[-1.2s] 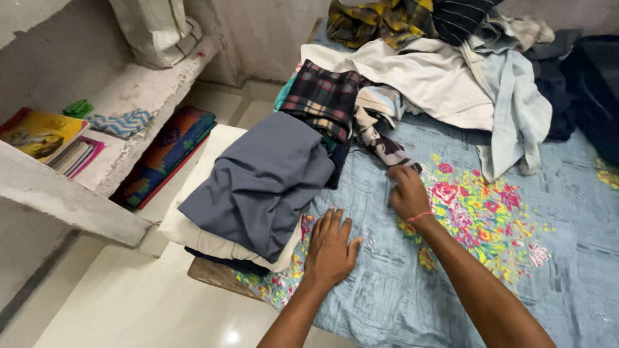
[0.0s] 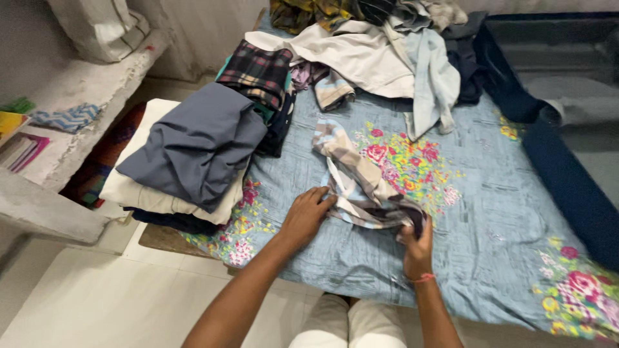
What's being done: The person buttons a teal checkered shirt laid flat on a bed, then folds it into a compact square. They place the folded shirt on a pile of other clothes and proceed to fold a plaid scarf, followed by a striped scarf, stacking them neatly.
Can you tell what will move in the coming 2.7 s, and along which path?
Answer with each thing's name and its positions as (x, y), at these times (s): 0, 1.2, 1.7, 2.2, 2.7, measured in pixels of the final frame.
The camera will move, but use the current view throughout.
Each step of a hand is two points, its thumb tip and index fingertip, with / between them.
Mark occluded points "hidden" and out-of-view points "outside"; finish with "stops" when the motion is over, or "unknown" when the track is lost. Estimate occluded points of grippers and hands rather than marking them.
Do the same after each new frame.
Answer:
blue, beige and brown plaid scarf: (366, 188) (370, 205) (361, 196) (408, 218) (400, 234)
left hand: (327, 211)/(334, 195) (351, 221)/(360, 209) (349, 228)/(370, 212) (289, 220)/(299, 213) (290, 227)/(284, 228)
right hand: (408, 226)/(413, 209) (400, 242)/(437, 227) (403, 228)/(403, 226) (511, 242)/(511, 234) (509, 268)/(535, 252)

